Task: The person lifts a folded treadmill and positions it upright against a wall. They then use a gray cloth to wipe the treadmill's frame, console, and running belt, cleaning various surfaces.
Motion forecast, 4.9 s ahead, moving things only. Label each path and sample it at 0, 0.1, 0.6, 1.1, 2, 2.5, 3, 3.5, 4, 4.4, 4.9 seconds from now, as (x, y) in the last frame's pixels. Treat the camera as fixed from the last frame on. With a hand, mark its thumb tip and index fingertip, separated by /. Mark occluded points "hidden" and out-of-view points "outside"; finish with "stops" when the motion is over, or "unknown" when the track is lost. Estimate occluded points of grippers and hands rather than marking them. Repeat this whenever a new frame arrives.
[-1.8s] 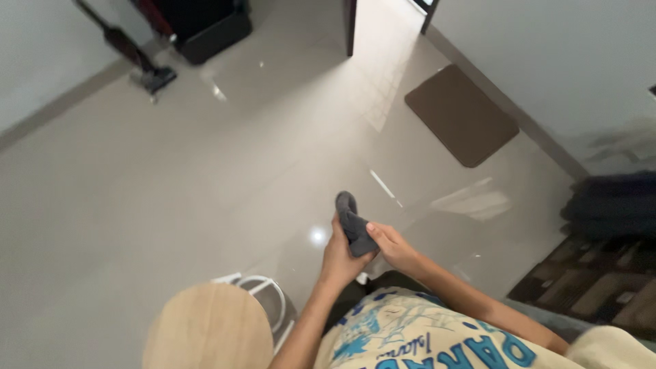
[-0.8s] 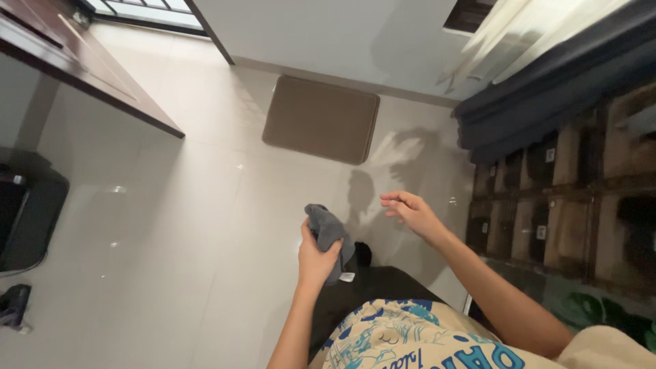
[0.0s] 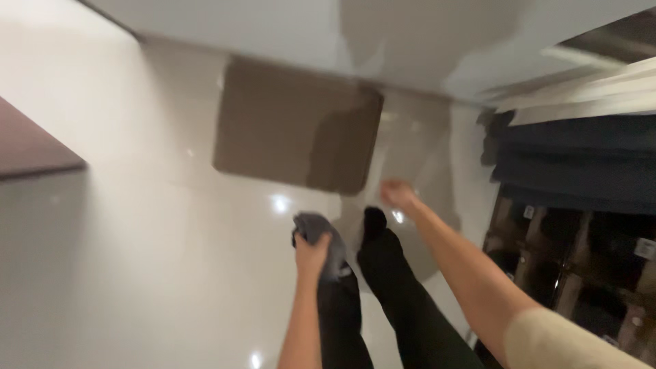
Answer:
gray cloth: (322, 240) (318, 221) (322, 195) (333, 190) (353, 215) (400, 241) (432, 246) (432, 269) (420, 299) (383, 366) outside
brown floor mat: (297, 126) (297, 126) (309, 139) (311, 134) (382, 164) (507, 233) (546, 248) (409, 202) stops
left hand: (329, 234)/(298, 229) (322, 217)/(298, 216) (320, 186)/(315, 185) (334, 182)/(328, 180) (350, 204)/(349, 204) (402, 231)/(396, 231) (434, 227)/(442, 232) (441, 257)/(434, 252) (432, 291)/(424, 281) (363, 353)/(371, 329) outside
right hand: (383, 186)/(381, 184) (379, 168)/(379, 173) (371, 156)/(382, 158) (379, 150)/(391, 149) (422, 192)/(426, 188) (528, 257)/(538, 251) (576, 267)/(580, 256) (486, 313)/(475, 316) (441, 305)/(432, 291) outside/(386, 345) outside

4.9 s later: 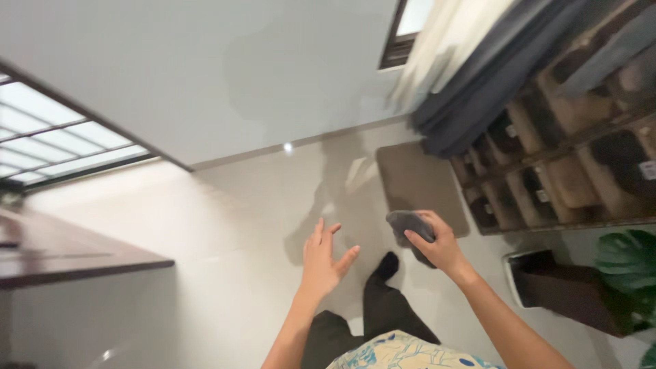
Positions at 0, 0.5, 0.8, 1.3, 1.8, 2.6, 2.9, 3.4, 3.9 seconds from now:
gray cloth: (412, 232) (272, 254) (172, 279) outside outside outside outside outside outside
left hand: (356, 250)/(336, 224) (201, 300)/(160, 280) (97, 348)/(41, 337) outside outside outside outside outside outside
right hand: (409, 232)/(410, 216) (282, 258)/(257, 217) (187, 282)/(136, 252) outside outside outside outside outside outside

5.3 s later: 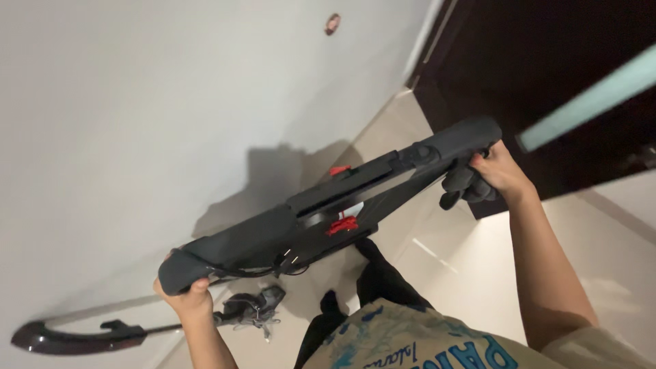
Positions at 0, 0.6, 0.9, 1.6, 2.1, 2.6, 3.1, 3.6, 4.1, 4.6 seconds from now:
gray cloth: (464, 184) (504, 261) (545, 322) (544, 289) (533, 211) (533, 197) (567, 224) (598, 294) outside outside
black folded treadmill: (333, 213) (365, 235) (406, 271) (491, 239) (505, 225) (504, 240) (530, 284) (538, 312) (541, 314) (533, 220)
left hand: (208, 280)/(196, 261) (214, 234)/(221, 230) (238, 224)/(246, 220) (305, 193)/(305, 178) (337, 271)/(324, 255) (326, 307)/(313, 294) (361, 312)/(347, 292) (345, 305)/(341, 287) (377, 216)/(380, 208) (396, 96)/(398, 102)
right hand: (475, 160)/(471, 130) (493, 240)/(498, 215) (528, 278)/(532, 258) (566, 253)/(566, 247) (548, 165)/(538, 164) (537, 151)/(528, 156) (561, 179)/(566, 166) (595, 252)/(608, 239) outside outside/(568, 356)

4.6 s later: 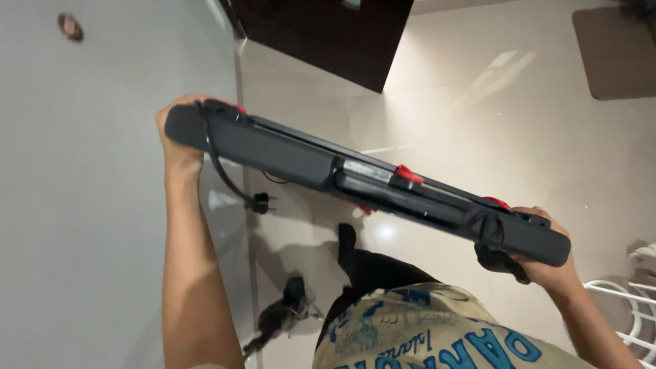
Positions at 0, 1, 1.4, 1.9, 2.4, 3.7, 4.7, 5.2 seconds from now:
gray cloth: (501, 261) (458, 239) (453, 240) (496, 209) (506, 180) (539, 93) (508, 30) (501, 82)
black folded treadmill: (359, 179) (403, 114) (413, 108) (424, 93) (403, 91) (401, 67) (393, 79) (360, 95)
left hand: (205, 104)/(216, 106) outside outside outside outside (270, 41)/(269, 35) (306, 132)/(291, 109) (237, 97)/(232, 100)
right hand: (505, 249)/(510, 216) (475, 227)/(497, 221) (478, 228)/(492, 226) (520, 190)/(535, 180) (521, 157)/(536, 148) (561, 59)/(562, 49) outside (507, 26)/(508, 26)

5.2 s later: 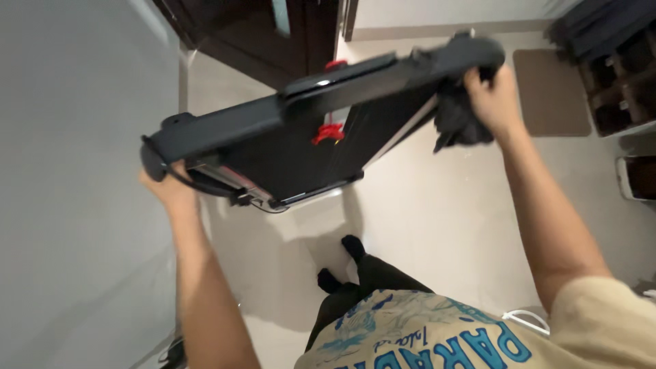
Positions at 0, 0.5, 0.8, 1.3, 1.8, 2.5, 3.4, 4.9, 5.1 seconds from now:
gray cloth: (461, 120) (429, 193) (437, 219) (468, 237) (455, 230) (478, 215) (521, 165) (505, 89) (510, 47)
black folded treadmill: (318, 135) (290, 174) (292, 178) (374, 114) (428, 101) (412, 104) (426, 75) (391, 26) outside
left hand: (177, 141)/(173, 143) (118, 170)/(127, 152) (132, 156)/(137, 130) outside outside outside outside outside outside
right hand: (465, 65)/(466, 65) (449, 167)/(449, 138) (459, 196)/(463, 176) (514, 233)/(528, 225) (491, 231)/(515, 228) (506, 211)/(527, 209) (557, 139)/(562, 137) (537, 59)/(541, 57) (541, 15)/(545, 17)

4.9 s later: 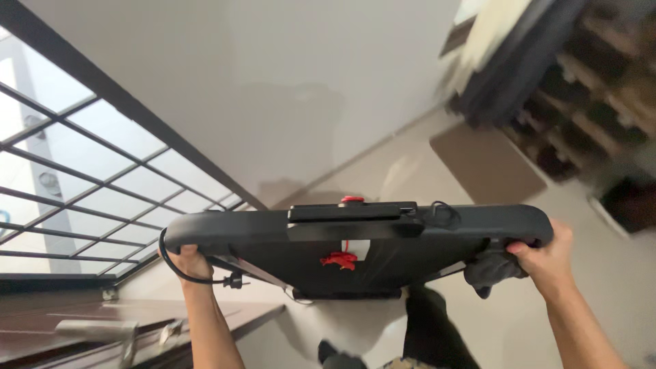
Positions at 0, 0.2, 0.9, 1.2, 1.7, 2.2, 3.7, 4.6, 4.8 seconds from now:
gray cloth: (491, 270) (474, 230) (474, 91) (465, 77) (465, 64) (449, 57) (473, 52) (408, 54) (373, 82)
black folded treadmill: (351, 251) (335, 233) (354, 136) (352, 127) (355, 98) (348, 106) (356, 109) (333, 77) (339, 74)
left hand: (190, 237)/(193, 218) (177, 235)/(180, 220) (212, 147)/(205, 146) (221, 154)/(206, 153) (212, 102)/(179, 109) (196, 97)/(209, 110) (255, 163)/(223, 162) (201, 64)/(184, 66) (220, 29)/(211, 30)
right hand: (509, 245)/(509, 219) (491, 207)/(492, 184) (479, 41)/(479, 32) (460, 17)/(464, 14) (472, 5)/outside (438, 5)/outside (464, 12)/outside (406, 5)/outside (360, 17)/outside

